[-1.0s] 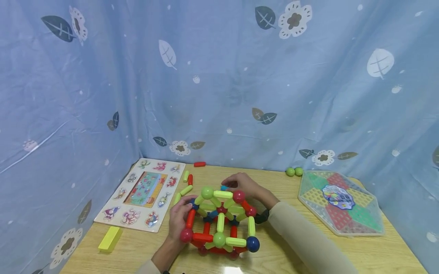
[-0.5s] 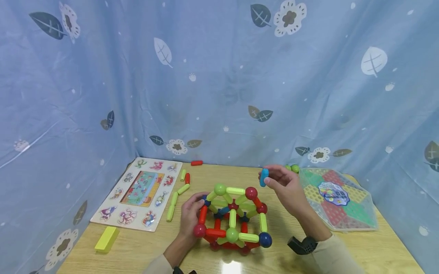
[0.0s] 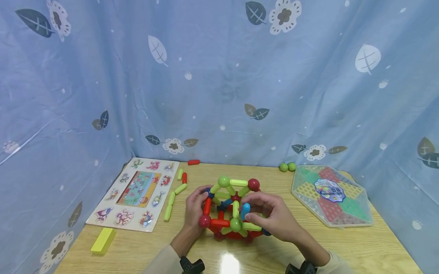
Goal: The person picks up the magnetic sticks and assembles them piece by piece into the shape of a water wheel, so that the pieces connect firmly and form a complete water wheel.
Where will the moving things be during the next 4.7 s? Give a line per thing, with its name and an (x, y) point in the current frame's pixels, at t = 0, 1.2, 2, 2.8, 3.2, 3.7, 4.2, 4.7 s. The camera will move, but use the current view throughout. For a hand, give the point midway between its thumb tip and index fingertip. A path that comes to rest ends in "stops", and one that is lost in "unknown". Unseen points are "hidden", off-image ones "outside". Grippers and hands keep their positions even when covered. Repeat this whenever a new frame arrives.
blue magnetic stick: (245, 212) (254, 220) stops
lime green magnetic stick: (180, 188) (180, 188) hidden (181, 187) (191, 189) (196, 182) (226, 205) (238, 215)
left hand: (210, 191) (213, 190) (178, 189) (183, 189) (191, 189) (197, 182) (230, 204) (243, 218)
right hand: (246, 211) (280, 195) (259, 208) stops

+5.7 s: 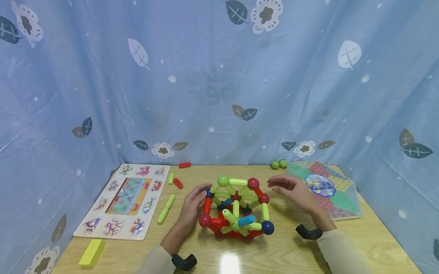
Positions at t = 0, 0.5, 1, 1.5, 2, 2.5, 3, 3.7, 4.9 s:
green magnetic ball: (283, 164) (283, 164) (284, 161) (268, 169) (225, 203) (224, 208) stops
right hand: (273, 185) (286, 161) (286, 159) (271, 169) (226, 202) (224, 208) (236, 201) (296, 169) (275, 159)

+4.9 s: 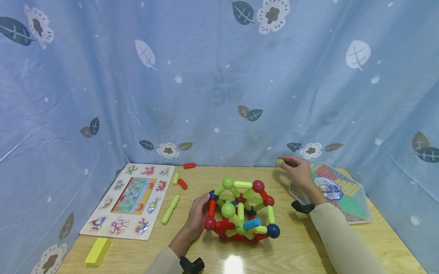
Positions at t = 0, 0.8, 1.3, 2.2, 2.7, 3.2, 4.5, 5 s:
green magnetic ball: (281, 163) (266, 219) (261, 216) (263, 219) (265, 221) (262, 220) (265, 224) (264, 224)
right hand: (281, 161) (269, 217) (263, 214) (264, 218) (264, 220) (261, 219) (260, 230) (287, 198)

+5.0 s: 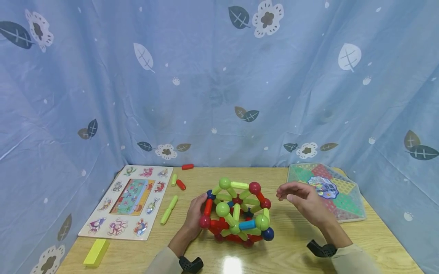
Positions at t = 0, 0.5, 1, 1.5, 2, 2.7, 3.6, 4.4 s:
lime green magnetic stick: (174, 180) (174, 180) (174, 180) (174, 180) (177, 176) (189, 176) (225, 197) (226, 200)
left hand: (212, 197) (211, 197) (180, 173) (171, 173) (175, 180) (188, 177) (222, 194) (215, 192)
right hand: (284, 197) (255, 215) stops

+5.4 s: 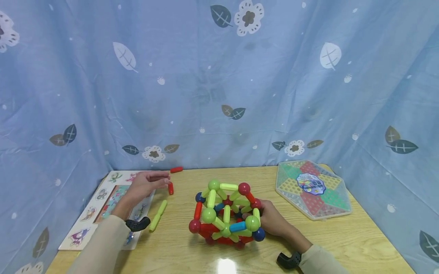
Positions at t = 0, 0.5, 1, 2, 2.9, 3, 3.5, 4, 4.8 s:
magnetic stick-and-ball water wheel: (226, 213) (226, 214) (227, 214) (225, 214) (220, 222) (216, 226) (211, 235) (209, 238) (197, 243)
red magnetic stick: (171, 188) (171, 186) (189, 198) (199, 220) (149, 237) stops
lime green magnetic stick: (163, 207) (163, 207) (163, 207) (163, 207) (163, 207) (163, 207) (163, 207) (163, 207) (179, 200)
lime green magnetic stick: (155, 222) (155, 222) (155, 222) (155, 222) (155, 222) (155, 222) (155, 222) (155, 222) (170, 207)
left hand: (168, 178) (172, 186) (191, 195) (204, 219) (186, 217) (181, 211) (183, 223) (180, 233) (177, 231)
right hand: (244, 215) (243, 214) (244, 214) (244, 215) (237, 221) (234, 225) (201, 189) (172, 199) (177, 205)

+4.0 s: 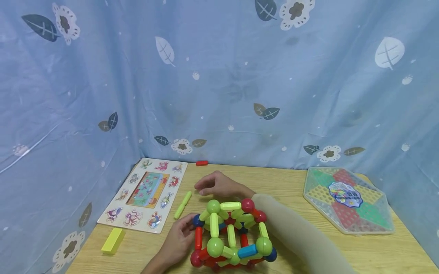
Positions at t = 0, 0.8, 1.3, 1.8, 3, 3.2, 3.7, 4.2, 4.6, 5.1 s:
magnetic stick-and-ball water wheel: (232, 235) (220, 239) (229, 229) (234, 218) (234, 218) (234, 218) (232, 219) (226, 221) (220, 221) (220, 221)
lime green magnetic stick: (187, 198) (205, 194) (235, 186) (262, 176) (229, 226) (229, 226) (219, 231) stops
lime green magnetic stick: (179, 212) (196, 199) hidden hidden hidden hidden hidden hidden hidden hidden
left hand: (204, 226) (202, 224) (211, 215) (216, 207) (216, 207) (216, 208) (215, 209) (207, 211) (201, 211) (201, 211)
right hand: (198, 192) (202, 198) (234, 187) (263, 173) (228, 224) (227, 225) (249, 203) (242, 177) (218, 188) (219, 194)

